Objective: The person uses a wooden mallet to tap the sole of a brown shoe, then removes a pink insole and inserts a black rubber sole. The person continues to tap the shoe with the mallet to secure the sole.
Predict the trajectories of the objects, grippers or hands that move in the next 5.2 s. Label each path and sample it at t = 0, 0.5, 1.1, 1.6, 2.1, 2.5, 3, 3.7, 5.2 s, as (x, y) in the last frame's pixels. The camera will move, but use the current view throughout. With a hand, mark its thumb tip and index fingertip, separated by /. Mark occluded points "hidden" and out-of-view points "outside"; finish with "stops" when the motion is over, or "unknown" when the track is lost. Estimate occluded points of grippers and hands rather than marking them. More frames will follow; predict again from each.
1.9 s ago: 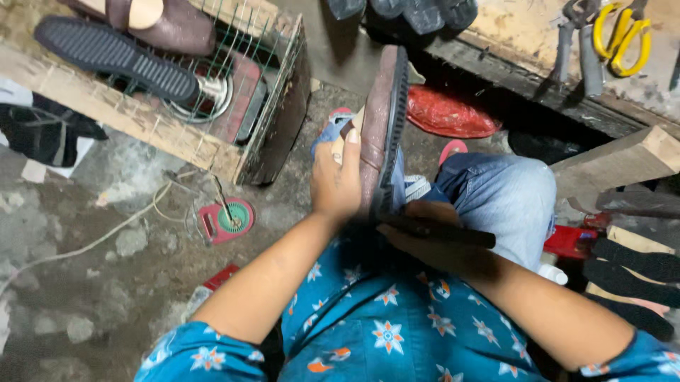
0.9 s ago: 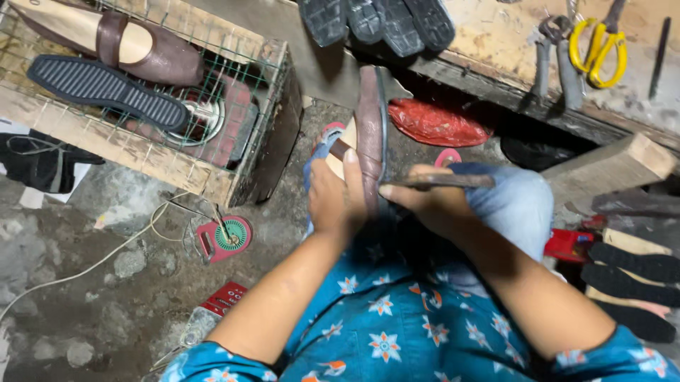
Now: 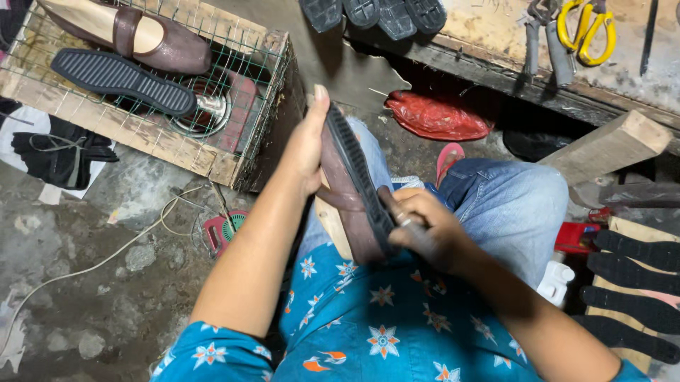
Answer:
brown strap shoe with black sole on a wooden last: (352, 189) (362, 201) (366, 199) (364, 200) (370, 198) (369, 196) (374, 192) (412, 159) (361, 141)
hammer with long metal head and wooden handle: (409, 225) (436, 214) (420, 184) (432, 181) (444, 149) (438, 174) (439, 124) (492, 141) (448, 220)
left hand: (319, 94)/(347, 117) (336, 114)/(363, 133) (347, 112)/(361, 145) (344, 111)/(360, 145) (354, 111)/(362, 142) (346, 111)/(361, 136) (359, 107)/(369, 142) (442, 194)/(399, 109) (365, 151)/(361, 147)
right hand: (396, 240)/(395, 218) (399, 236)/(413, 230) (390, 221)/(399, 212) (390, 198)/(407, 195) (392, 169)/(403, 170) (397, 179)/(412, 183) (391, 140)/(407, 142) (472, 138)/(476, 143) (404, 234)/(420, 236)

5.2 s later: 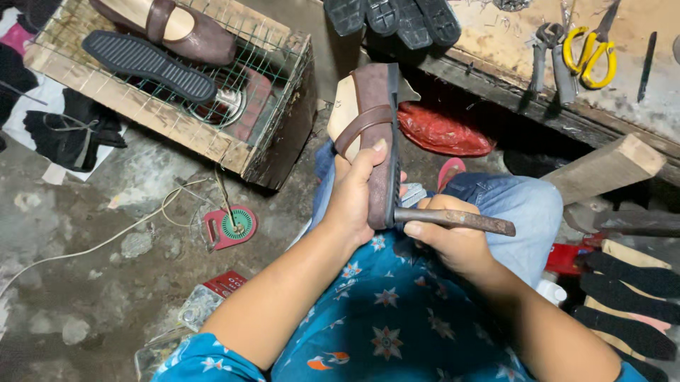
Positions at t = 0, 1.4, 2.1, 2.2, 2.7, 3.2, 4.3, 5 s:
brown strap shoe with black sole on a wooden last: (374, 138) (371, 140) (436, 198) (436, 200) (431, 193) (427, 201) (427, 182) (435, 157)
hammer with long metal head and wooden handle: (452, 220) (444, 192) (523, 253) (548, 266) (515, 196) (538, 172) (486, 146) (506, 207)
left hand: (379, 146)/(373, 145) (372, 162)/(362, 135) (405, 147)/(403, 144) (401, 150)/(399, 149) (405, 139)/(397, 142) (411, 141)/(401, 141) (418, 127)/(396, 139) (388, 144)/(380, 129)
right hand: (409, 230)/(423, 234) (392, 202)/(412, 198) (495, 251)/(496, 236) (504, 258)/(503, 257) (468, 215)/(480, 216) (443, 191)/(457, 179) (439, 168)/(453, 163) (471, 211)/(461, 206)

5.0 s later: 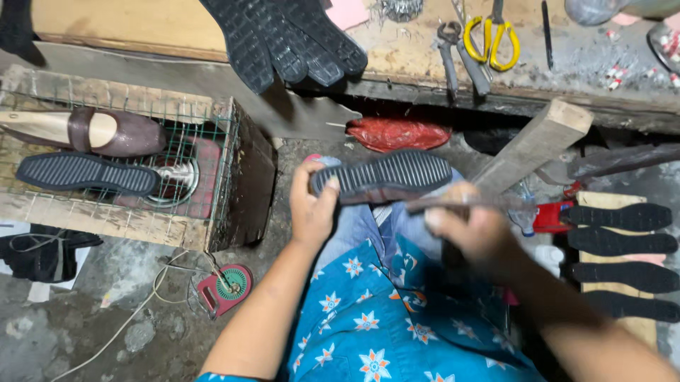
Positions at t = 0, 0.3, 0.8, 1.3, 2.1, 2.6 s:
brown strap shoe with black sole on a wooden last: (382, 178) (382, 189) (389, 189) (388, 187) (391, 191) (396, 189)
hammer with long metal head and wooden handle: (462, 207) (443, 208) (545, 206) (418, 208) (436, 196) (532, 175)
left hand: (335, 180)/(323, 168) (348, 191)/(336, 181) (348, 190)/(338, 183) (348, 188)/(337, 180) (349, 186)/(333, 169) (332, 180)/(340, 173)
right hand: (431, 221)/(422, 217) (449, 255)/(449, 237) (437, 245)/(436, 224) (436, 235)/(441, 230) (454, 247)/(463, 240) (458, 246)/(458, 237)

